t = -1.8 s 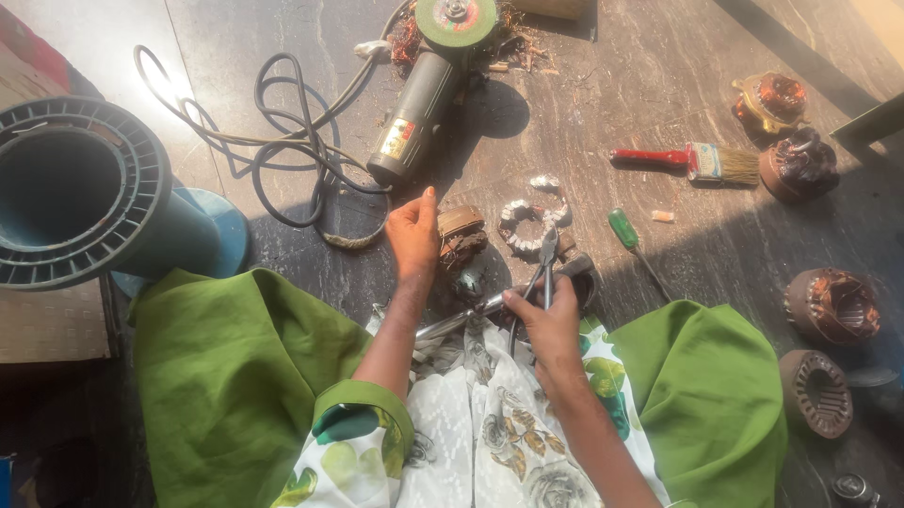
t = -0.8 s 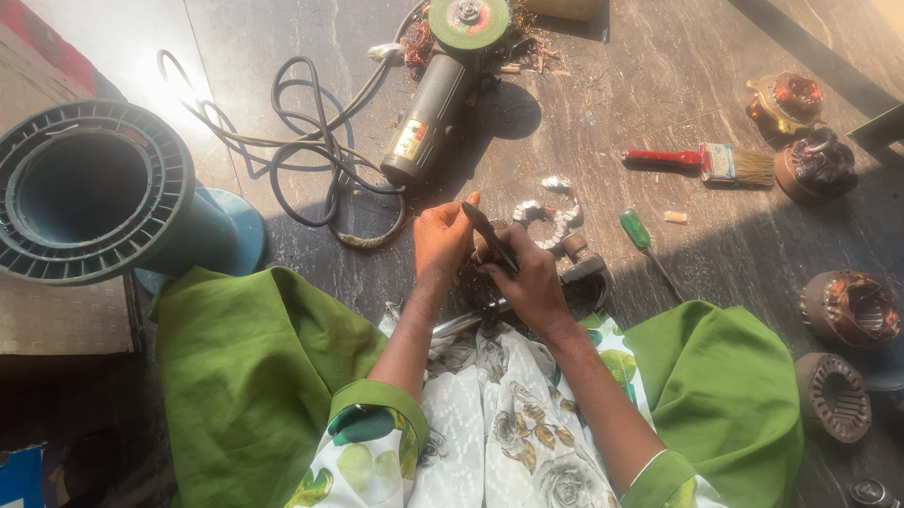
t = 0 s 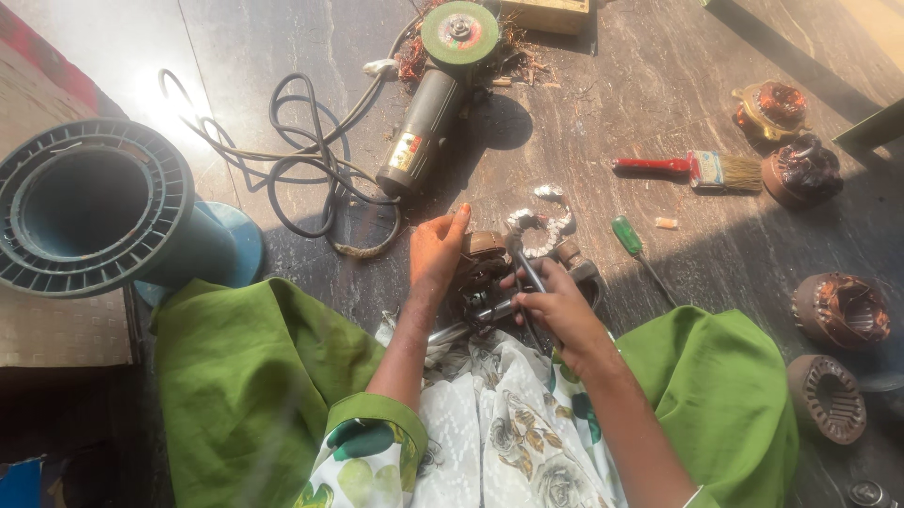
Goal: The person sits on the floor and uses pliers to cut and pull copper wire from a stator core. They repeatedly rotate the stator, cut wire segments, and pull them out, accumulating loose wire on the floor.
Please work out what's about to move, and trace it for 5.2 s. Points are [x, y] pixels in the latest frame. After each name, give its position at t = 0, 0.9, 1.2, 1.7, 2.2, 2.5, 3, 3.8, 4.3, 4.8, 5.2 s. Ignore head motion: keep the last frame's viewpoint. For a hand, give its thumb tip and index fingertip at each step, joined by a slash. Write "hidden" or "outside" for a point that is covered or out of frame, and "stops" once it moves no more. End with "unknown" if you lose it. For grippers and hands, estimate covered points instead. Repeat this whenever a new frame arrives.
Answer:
metal cutting pliers: [528, 275] [491, 322] [496, 319] [502, 312] [507, 306] [500, 312] [499, 308] [524, 293] [496, 310] [504, 299] [489, 302]
stator core with dark copper windings: [479, 264] [462, 262] [469, 260] [480, 265] [480, 260] [479, 264] [472, 269] [467, 244] [468, 259] [469, 254] [474, 254]
left hand: [466, 209]/[465, 231] [448, 208]/[451, 231] [457, 207]/[459, 225] [474, 218]/[471, 238] [466, 216]/[470, 227] [464, 217]/[459, 244] [460, 226]/[467, 242] [423, 205]/[448, 224] [469, 214]/[461, 228] [453, 203]/[456, 230] [464, 206]/[464, 229]
right hand: [518, 294]/[517, 270] [505, 362]/[481, 324] [505, 360]/[486, 320] [503, 326]/[492, 317] [508, 323]/[506, 305] [512, 355]/[491, 329] [515, 335]/[501, 292] [520, 332]/[496, 299] [510, 346]/[484, 316] [516, 338]/[490, 303] [510, 346]/[494, 314]

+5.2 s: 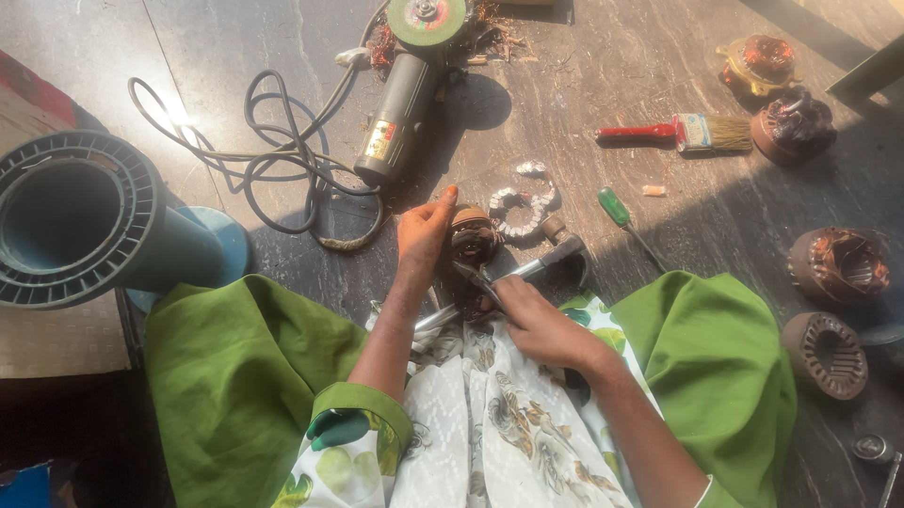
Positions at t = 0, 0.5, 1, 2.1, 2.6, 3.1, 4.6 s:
metal cutting pliers: [484, 285] [517, 281] [505, 274] [502, 270] [494, 275] [491, 279] [481, 289]
left hand: [452, 191]/[456, 214] [440, 186]/[447, 205] [453, 188]/[460, 204] [471, 188]/[471, 206] [467, 193]/[469, 210] [460, 199]/[460, 221] [457, 199]/[441, 213]
right hand: [508, 327]/[490, 296] [536, 315]/[518, 294] [519, 316]/[492, 282] [502, 288]/[499, 283] [483, 288]/[499, 269] [473, 301]/[488, 290] [502, 321]/[486, 287]

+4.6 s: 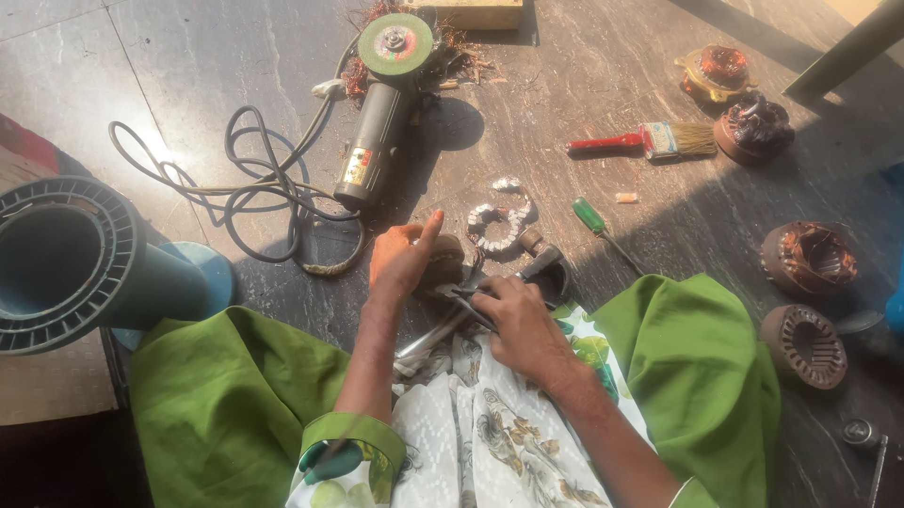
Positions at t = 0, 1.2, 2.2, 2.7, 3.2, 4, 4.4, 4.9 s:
metal cutting pliers: [469, 303] [484, 282] [478, 289] [466, 304] [464, 296] [484, 300] [490, 269] [498, 261]
stator core with dark copper windings: [442, 267] [444, 242] [454, 257] [446, 271] [441, 268] [431, 256] [441, 264] [455, 259]
left hand: [439, 217]/[426, 231] [421, 206]/[437, 224] [450, 212]/[450, 230] [447, 227]/[446, 250] [445, 223]/[447, 244] [405, 213]/[409, 236] [439, 225]/[435, 247] [462, 259]/[449, 266]
right hand: [491, 334]/[474, 302] [494, 319]/[470, 296] [471, 313]/[482, 296] [453, 347]/[465, 323] [455, 336]/[467, 309] [488, 339]/[475, 310] [463, 296]/[477, 275] [468, 279]/[490, 271]

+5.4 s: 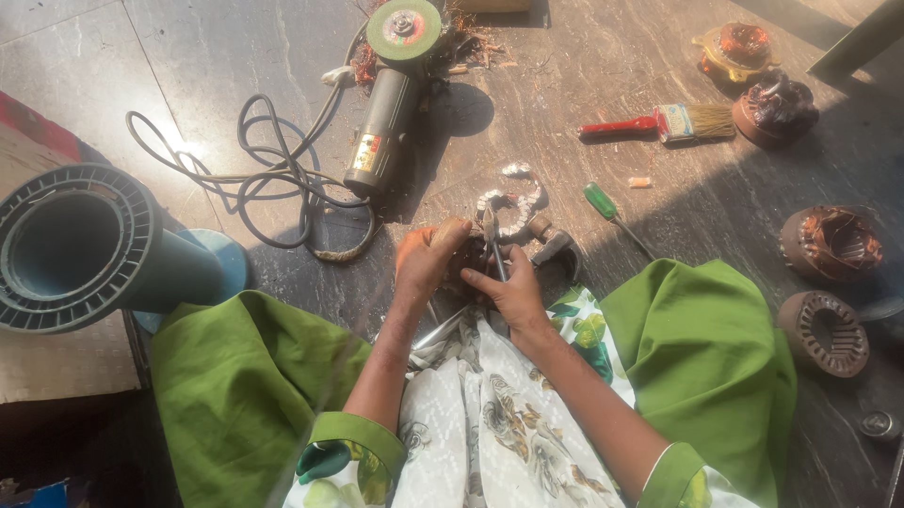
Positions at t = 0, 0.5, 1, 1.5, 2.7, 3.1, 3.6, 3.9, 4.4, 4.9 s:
metal cutting pliers: [494, 250] [491, 258] [505, 267] [499, 250] [509, 249] [499, 244] [502, 238] [514, 235] [523, 235] [499, 253]
stator core with dark copper windings: [460, 258] [457, 267] [442, 260] [460, 256] [457, 265] [461, 266] [464, 272] [464, 268] [466, 259] [479, 265]
left hand: [465, 227]/[460, 245] [462, 226]/[459, 248] [432, 216]/[437, 247] [443, 218]/[456, 250] [456, 216]/[448, 248] [467, 224]/[450, 251] [467, 234]/[468, 257] [473, 230]/[469, 252] [475, 241]/[467, 248] [472, 222]/[474, 264]
right hand: [465, 276]/[487, 261] [471, 265]/[491, 259] [476, 285]/[496, 268] [466, 270]/[498, 256] [502, 268]/[526, 252] [495, 255]/[515, 230] [486, 254]/[497, 246] [492, 242]/[502, 239] [491, 256]/[504, 244] [479, 267]/[491, 247]

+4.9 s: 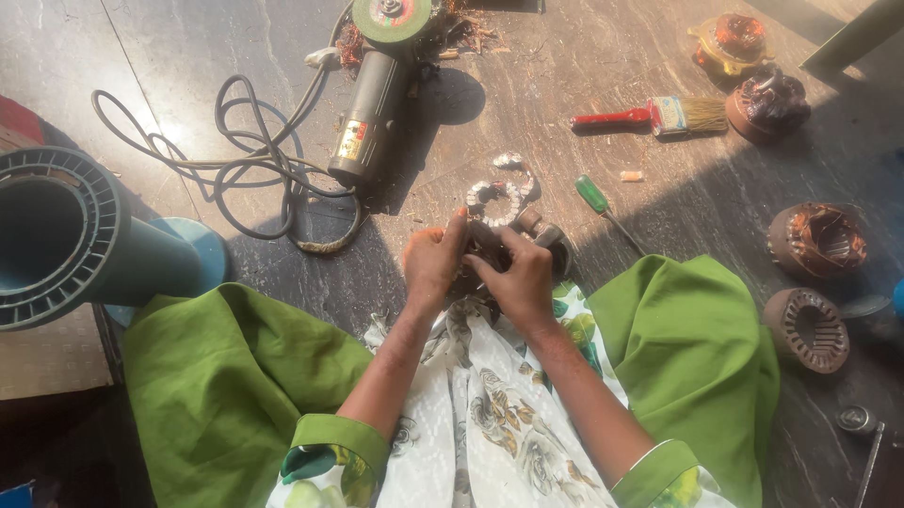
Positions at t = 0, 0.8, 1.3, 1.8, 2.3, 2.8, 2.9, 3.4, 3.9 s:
metal cutting pliers: [489, 246] [514, 245] [562, 242] [537, 264] [506, 283] [525, 275] [525, 276] [517, 255] [493, 266]
stator core with dark copper windings: [468, 257] [457, 254] [455, 244] [456, 243] [471, 242] [482, 241] [484, 242] [489, 240] [461, 247]
left hand: [461, 213]/[462, 256] [454, 213]/[462, 241] [448, 196]/[444, 240] [443, 192]/[438, 235] [461, 196]/[463, 211] [481, 208]/[478, 237] [480, 209]/[477, 233] [484, 207]/[473, 227] [450, 204]/[454, 229]
right hand: [468, 259]/[480, 239] [487, 266]/[481, 237] [582, 223]/[553, 226] [540, 288]/[530, 268] [512, 313]/[489, 289] [527, 284]/[502, 268] [527, 282]/[503, 271] [511, 265]/[512, 268] [480, 289]/[478, 276]

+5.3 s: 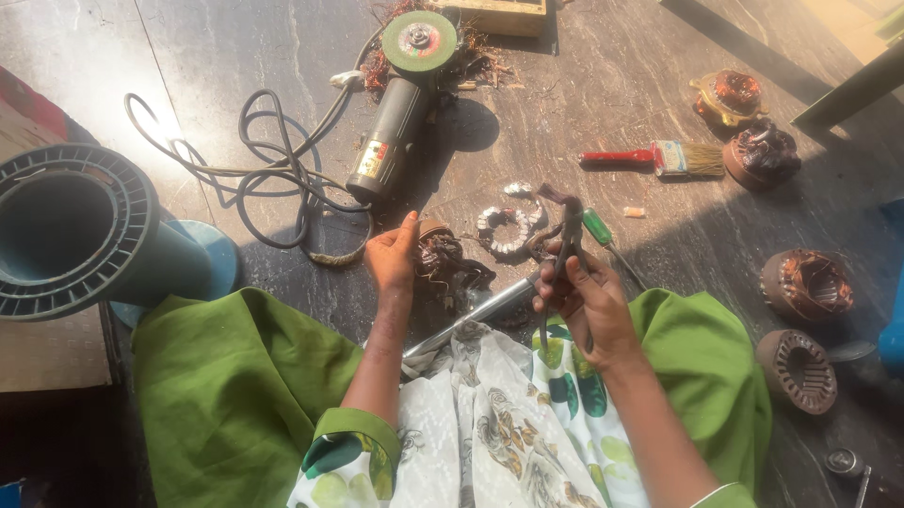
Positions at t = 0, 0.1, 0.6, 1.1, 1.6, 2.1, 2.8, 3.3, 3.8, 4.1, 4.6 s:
metal cutting pliers: [568, 250] [571, 247] [652, 240] [586, 236] [586, 227] [521, 264] [497, 287] [487, 290] [496, 273] [496, 286] [497, 296]
stator core with dark copper windings: [435, 250] [435, 251] [418, 251] [436, 261] [429, 260] [439, 257] [449, 248] [448, 248] [458, 244] [458, 253] [459, 260]
small clump of copper wire: [558, 195] [561, 189] [674, 187] [585, 180] [619, 185] stops
left hand: [410, 211]/[419, 241] [412, 215]/[421, 240] [401, 213]/[403, 227] [428, 225]/[428, 236] [413, 221]/[416, 233] [426, 221]/[433, 236] [431, 232]/[445, 238] [444, 228]/[451, 240] [455, 228]/[455, 236] [447, 224]/[453, 244] [443, 220]/[454, 253]
right hand: [579, 260]/[555, 249] [576, 254]/[556, 245] [649, 235]/[648, 223] [586, 241]/[584, 228] [610, 220]/[581, 200] [538, 273]/[498, 250] [516, 316]/[473, 287] [498, 310]/[470, 290] [496, 291]/[483, 292] [490, 299]/[489, 312] [491, 310]/[492, 324]

